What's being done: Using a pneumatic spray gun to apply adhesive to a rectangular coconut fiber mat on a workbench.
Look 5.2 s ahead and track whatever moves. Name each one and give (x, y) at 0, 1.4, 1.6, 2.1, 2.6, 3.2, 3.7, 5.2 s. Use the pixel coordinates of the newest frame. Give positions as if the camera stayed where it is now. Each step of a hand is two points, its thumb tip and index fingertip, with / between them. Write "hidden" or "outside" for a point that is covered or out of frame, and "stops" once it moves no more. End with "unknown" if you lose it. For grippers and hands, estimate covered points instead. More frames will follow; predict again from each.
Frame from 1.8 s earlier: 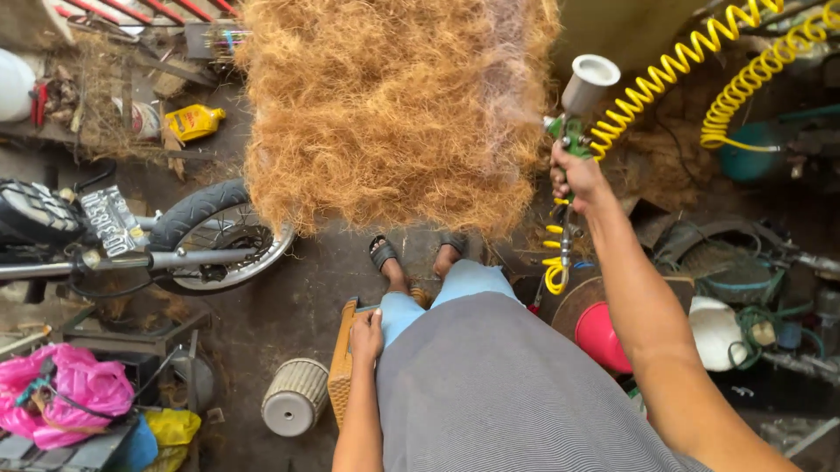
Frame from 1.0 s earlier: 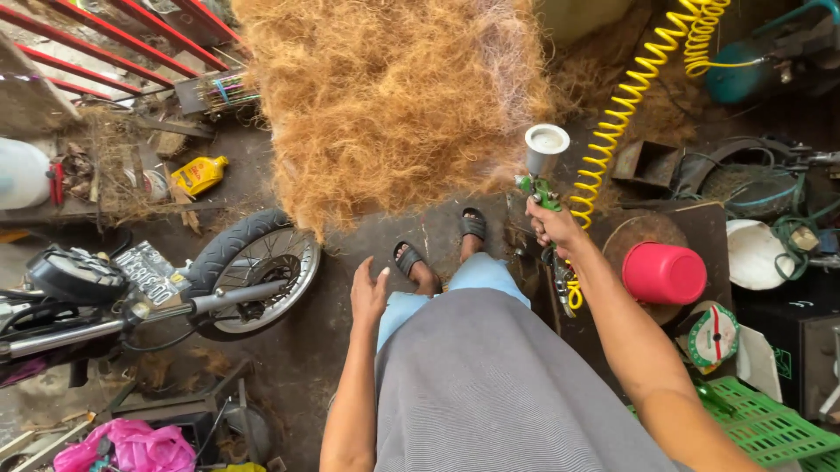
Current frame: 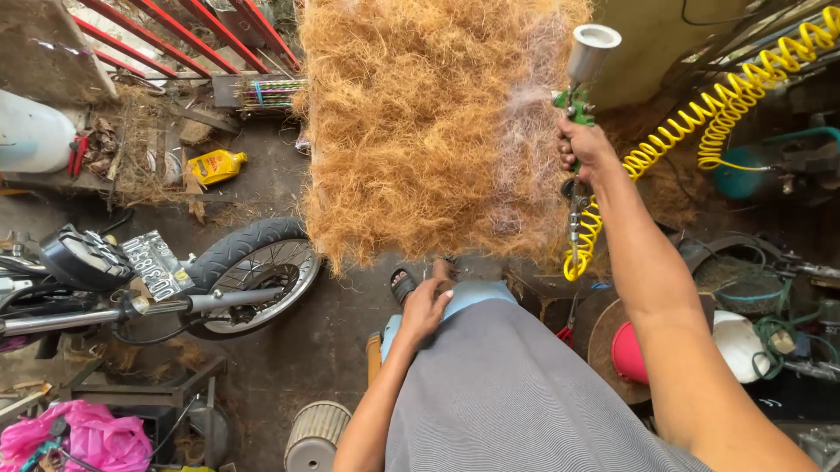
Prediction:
green spray gun with metal cup: (576, 104) (562, 175) (549, 212) (516, 258) (505, 214) (532, 98) (536, 23) (483, 206)
yellow coiled air hose: (669, 134) (636, 171) (631, 207) (614, 246) (599, 206) (632, 144) (645, 129) (596, 187)
left hand: (451, 293)/(446, 281) (416, 304)/(410, 294) (400, 315)/(395, 306) (390, 334)/(384, 325) (450, 348)/(446, 322) (538, 289)/(541, 277) (541, 242)/(540, 243) (490, 381)/(486, 373)
right hand: (560, 118)/(559, 135) (550, 185)/(553, 203) (538, 222)/(542, 239) (506, 268)/(504, 280) (495, 225)/(493, 239) (517, 111)/(515, 131) (518, 39)/(520, 56) (471, 216)/(475, 233)

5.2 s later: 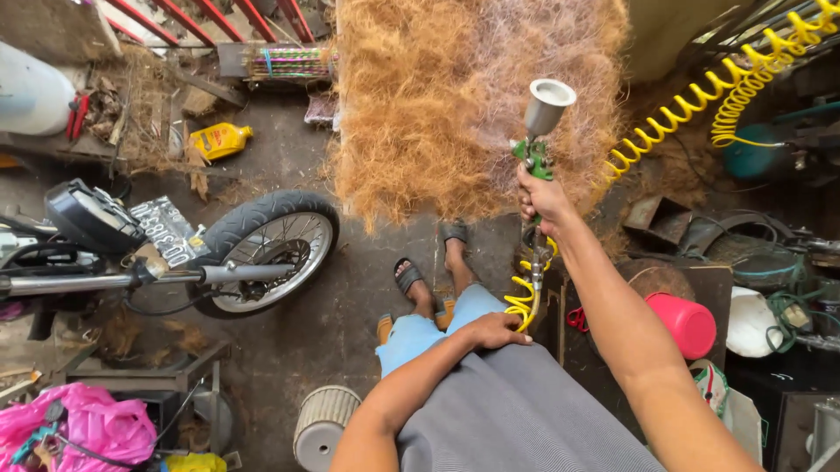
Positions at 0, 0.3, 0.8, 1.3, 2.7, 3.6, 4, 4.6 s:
green spray gun with metal cup: (533, 152) (529, 193) (517, 209) (510, 108) (496, 24) (474, 212) (447, 202) (449, 46)
yellow coiled air hose: (648, 134) (637, 166) (630, 152) (637, 128) (620, 121) (603, 146) (610, 118) (594, 89)
left hand: (533, 340)/(526, 335) (525, 357)/(518, 351) (516, 361)/(508, 356) (523, 326)/(519, 322) (511, 269)/(507, 269) (420, 375)/(415, 366) (415, 363)/(408, 357) (451, 286)/(445, 287)
right hand: (519, 163)/(523, 182) (518, 208)/(518, 223) (505, 222)/(500, 232) (497, 123)/(500, 141) (483, 47)/(485, 63) (460, 221)/(459, 237) (435, 214)/(431, 229) (437, 59)/(437, 77)

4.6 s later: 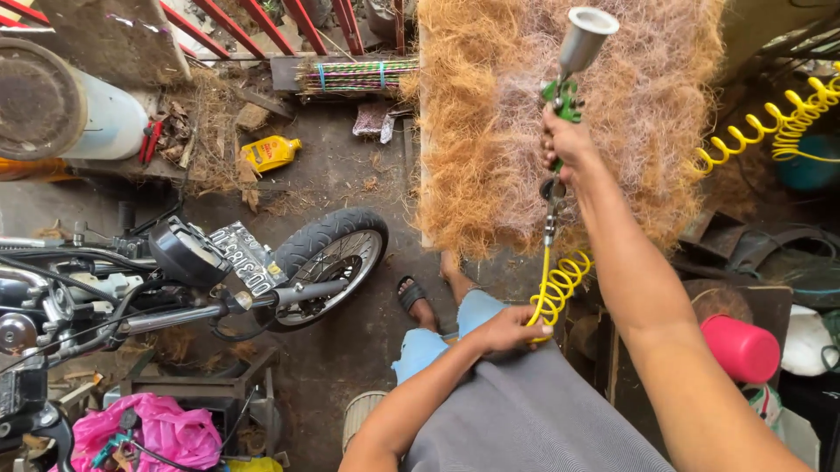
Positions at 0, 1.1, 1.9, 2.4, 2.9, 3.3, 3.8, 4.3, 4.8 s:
green spray gun with metal cup: (562, 97) (524, 36) (505, 226) (482, 246) (483, 122) (488, 27) (545, 10) (543, 212) (524, 272)
yellow coiled air hose: (719, 147) (696, 152) (702, 178) (701, 166) (691, 158) (691, 156) (704, 151) (732, 151) (724, 191)
left hand: (552, 331)/(543, 331) (543, 278)/(535, 284) (490, 394)/(473, 389) (475, 398)/(456, 392) (491, 323)/(485, 348) (500, 263)/(509, 273) (530, 262)/(531, 264) (515, 378)/(512, 360) (494, 409)/(489, 388)
right hand: (546, 109)/(545, 126) (511, 54)/(508, 71) (491, 237)/(490, 252) (474, 258)/(476, 274) (470, 137)/(467, 152) (474, 51)/(472, 65) (522, 27)/(524, 42) (527, 225)/(531, 242) (514, 285)/(515, 285)

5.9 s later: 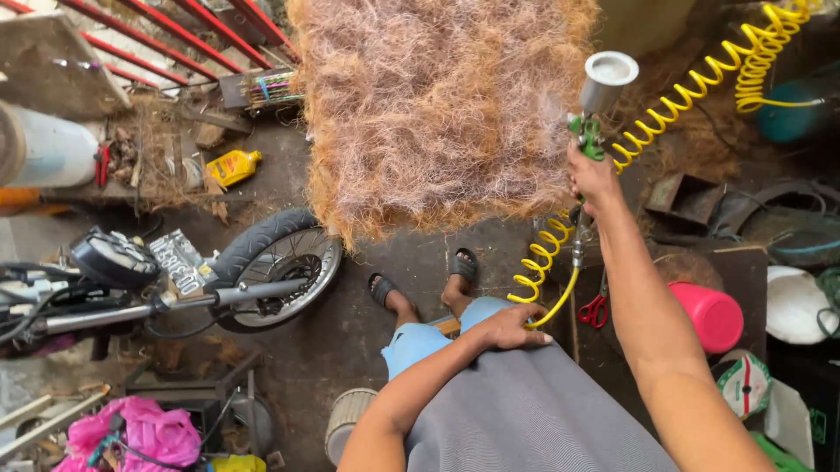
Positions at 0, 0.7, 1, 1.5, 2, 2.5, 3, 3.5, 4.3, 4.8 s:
green spray gun with metal cup: (587, 130) (537, 154) (556, 222) (634, 206) (648, 87) outside outside outside (653, 37) outside
yellow coiled air hose: (643, 131) (631, 144) (633, 146) (734, 155) (713, 0) outside outside outside (727, 13) outside
left hand: (551, 341)/(548, 316) (527, 350)/(527, 326) (499, 357)/(500, 334) (534, 298)/(531, 279) (576, 261)/(562, 244) (576, 250)/(559, 236) (572, 248)/(554, 233) (571, 248)/(553, 234) (563, 252)/(544, 239) (555, 253)/(536, 241)
right hand: (574, 147)/(570, 164) (523, 161)/(525, 184) (543, 234)/(554, 250) (618, 206)/(626, 229) (629, 106)/(639, 114) (639, 3)/(643, 22) (652, 24)/(630, 19) (666, 36)/(636, 30) (635, 49)/(634, 70) outside/(623, 5)

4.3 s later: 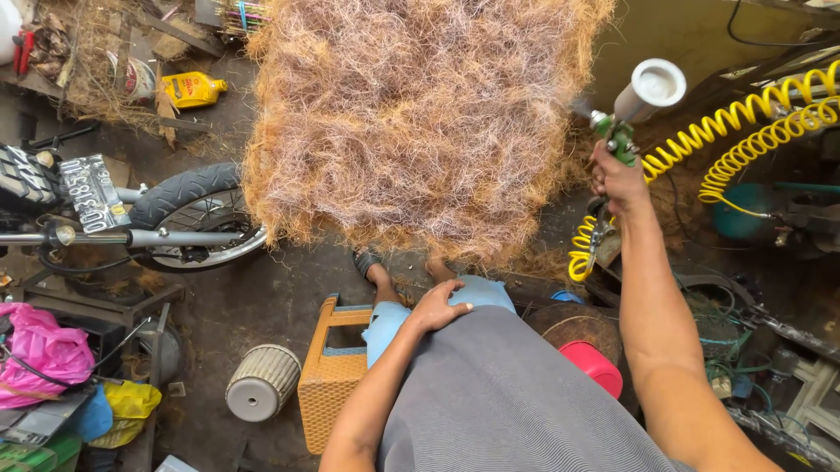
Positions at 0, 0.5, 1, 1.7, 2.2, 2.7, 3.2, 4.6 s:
green spray gun with metal cup: (619, 132) (636, 81) (602, 135) (630, 185) (594, 177) (476, 150) (460, 150) (549, 171)
yellow coiled air hose: (689, 139) (708, 112) (708, 98) (767, 114) (716, 94) (639, 196) (607, 128) (671, 92)
left hand: (472, 307)/(463, 284) (466, 305)/(456, 283) (492, 284)/(488, 254) (525, 242)/(527, 222) (469, 235)/(462, 217) (429, 167)/(398, 138) (431, 155)/(432, 149) (494, 198)/(487, 169)
right hand: (600, 137)/(594, 156) (616, 94)/(597, 97) (569, 147)/(569, 136) (603, 214)/(577, 205) (568, 198)/(560, 199) (464, 168)/(474, 179) (449, 168)/(460, 179) (542, 198)/(513, 200)

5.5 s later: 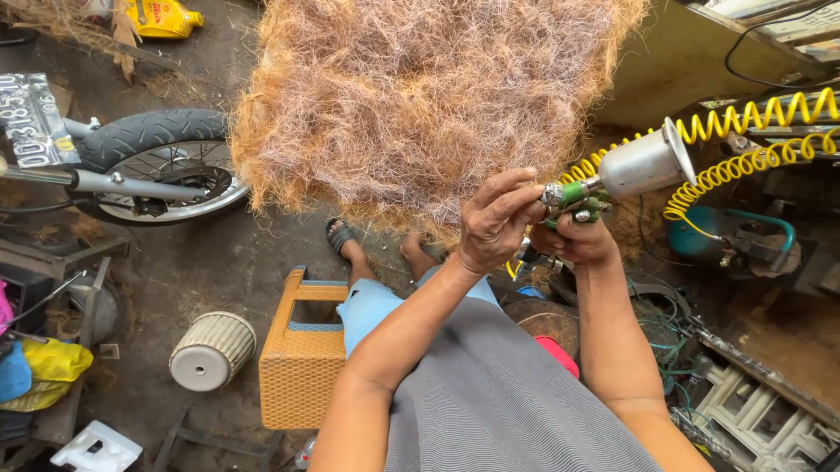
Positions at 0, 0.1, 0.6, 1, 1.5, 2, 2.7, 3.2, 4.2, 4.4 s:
green spray gun with metal cup: (580, 195) (582, 195) (597, 208) (594, 208) (590, 211) (592, 217) (542, 221) (494, 268) (330, 207) (343, 179)
yellow coiled air hose: (719, 122) (710, 114) (754, 158) (742, 145) (725, 137) (747, 170) (666, 177) (617, 267) (471, 274) (468, 275)
left hand: (538, 202)/(542, 191) (541, 203)/(544, 194) (558, 217)/(561, 213) (558, 223)/(537, 206) (543, 228)/(533, 219) (528, 237)/(523, 210) (433, 196)/(443, 203) (297, 250)/(307, 251) (203, 281)/(217, 276) (208, 278)/(221, 273)
right hand: (561, 220)/(535, 221) (563, 222)/(537, 224) (577, 235)/(553, 239) (581, 233)/(552, 239) (576, 235)/(545, 238) (580, 240)/(541, 239) (522, 231)/(521, 249) (476, 270)/(485, 287) (319, 221)/(326, 238) (326, 190)/(328, 209)

